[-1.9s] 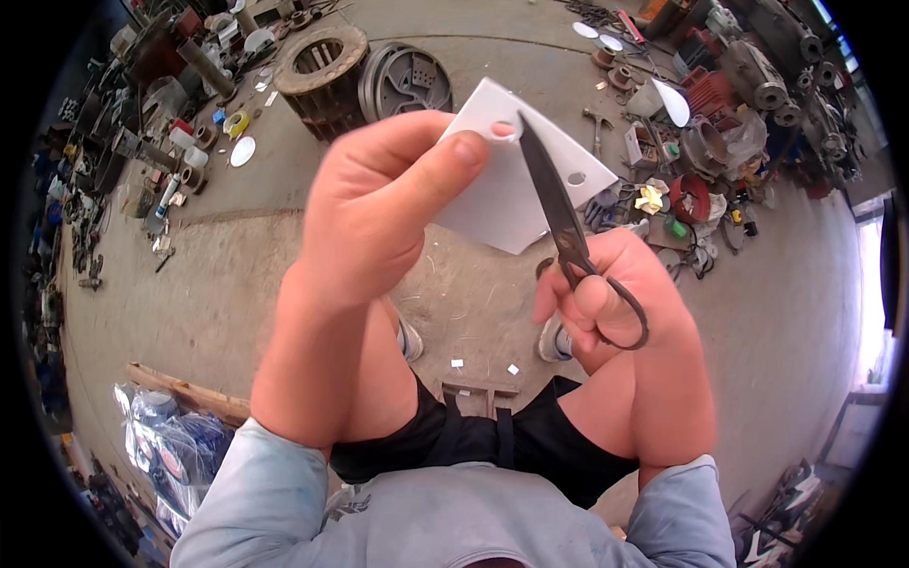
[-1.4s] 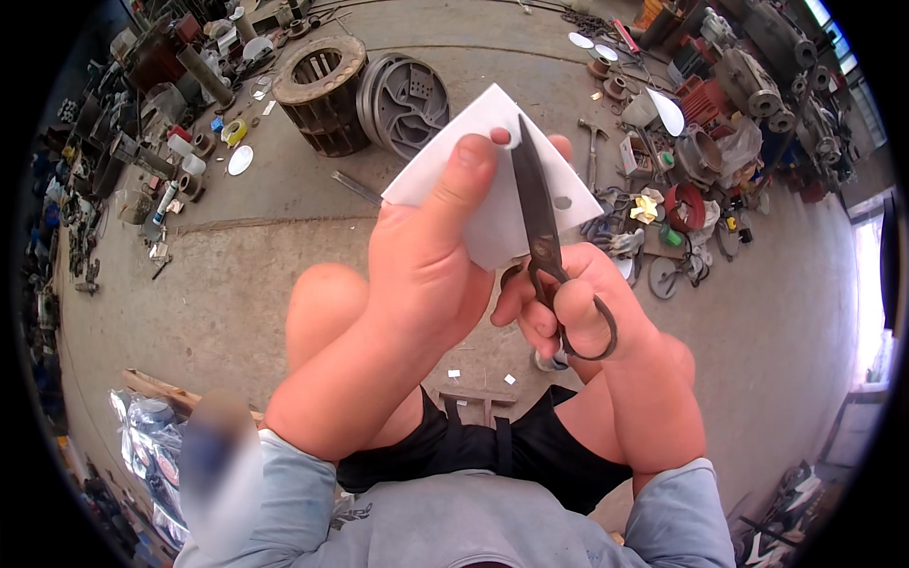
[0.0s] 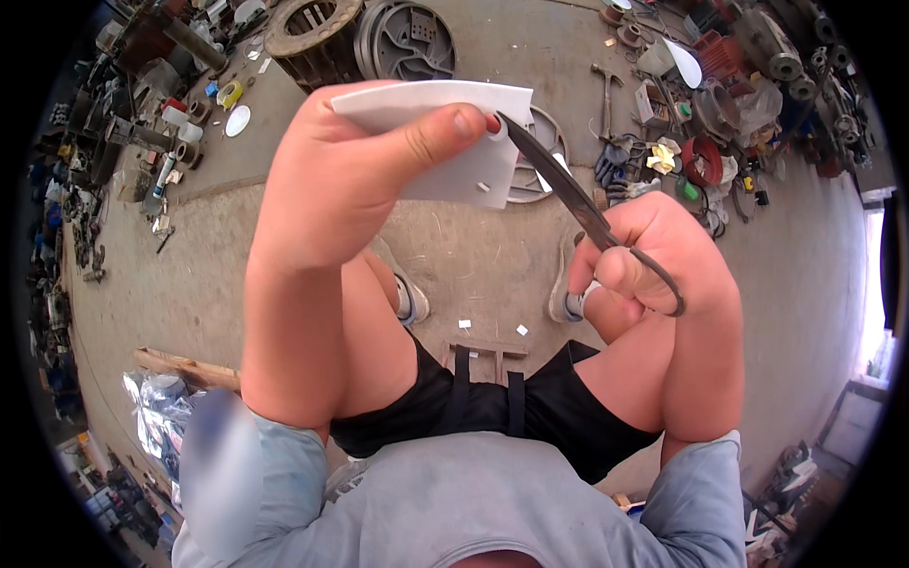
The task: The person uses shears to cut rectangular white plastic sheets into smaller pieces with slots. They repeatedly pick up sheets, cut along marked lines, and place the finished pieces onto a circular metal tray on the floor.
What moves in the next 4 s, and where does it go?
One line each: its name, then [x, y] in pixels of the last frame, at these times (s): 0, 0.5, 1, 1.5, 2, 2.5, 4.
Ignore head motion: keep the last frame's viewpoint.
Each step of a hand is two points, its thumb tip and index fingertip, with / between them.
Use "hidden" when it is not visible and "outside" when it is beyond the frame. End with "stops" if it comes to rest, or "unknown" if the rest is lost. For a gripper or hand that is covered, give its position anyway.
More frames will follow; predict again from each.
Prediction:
white plastic sheet with two holes: [447, 139] [450, 148] [514, 71] [611, 103] [587, 116] [544, 111] [506, 224]
dark metal shears: [592, 222] [613, 206] [598, 93] [678, 120] [691, 116] [629, 185] [600, 225]
left hand: [476, 119]/[484, 120] [483, 129]/[486, 132] [492, 39]/[514, 47] [453, 156]/[450, 148] [560, 49]/[584, 76] [564, 88]/[546, 69] [506, 237]/[508, 213]
right hand: [586, 273]/[589, 287] [602, 233]/[617, 266] [550, 93]/[557, 103] [637, 115]/[637, 124] [639, 128]/[628, 133] [590, 214]/[610, 220] [586, 268]/[625, 238]

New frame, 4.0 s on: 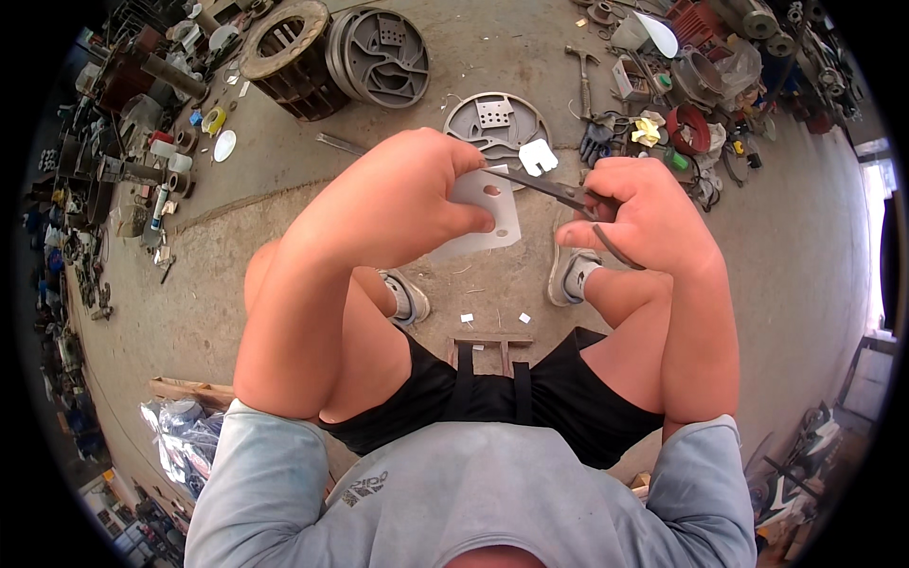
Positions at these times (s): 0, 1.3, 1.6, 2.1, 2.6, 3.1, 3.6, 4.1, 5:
white plastic sheet with two holes: [476, 210] [491, 112] [490, 87] [483, 266] [584, 142] outside [498, 115] [493, 123] [493, 123]
dark metal shears: [572, 200] [602, 95] [598, 77] [582, 251] [657, 171] outside [528, 114] [521, 111] [514, 115]
left hand: [476, 223]/[476, 199] [425, 62]/[478, 69] [434, 27]/[474, 42] [435, 224]/[436, 246] [509, 227]/[536, 78] [497, 21]/outside [489, 129]/[483, 99] [482, 137]/[479, 108] [483, 137]/[479, 108]
right hand: [562, 244]/[601, 211] [540, 119]/[539, 129] [536, 117]/[529, 108] [539, 285]/[533, 256] [627, 168]/[626, 159] [531, 4]/[531, 10] [510, 115]/[513, 120] [515, 124]/[524, 125] [512, 127]/[522, 126]

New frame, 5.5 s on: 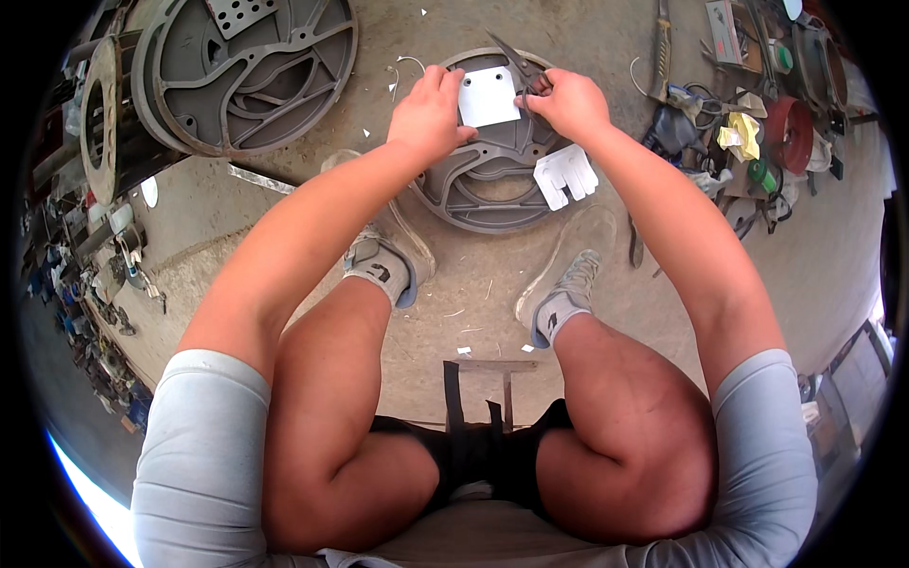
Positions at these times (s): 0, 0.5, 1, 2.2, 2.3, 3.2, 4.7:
dark metal shears: [527, 75] [527, 75] [528, 75] [525, 74] [525, 74] [522, 74] [524, 164]
left hand: [470, 130]/[458, 72] [470, 130]/[458, 72] [469, 131]/[458, 72] [470, 129]/[459, 72] [470, 130]/[459, 73] [470, 105]/[489, 79] [473, 112]/[482, 80]
right hand: [522, 103]/[541, 91] [521, 103]/[542, 92] [522, 103]/[542, 92] [521, 102]/[541, 92] [521, 102]/[542, 92] [515, 103]/[540, 93] [513, 162]/[505, 198]

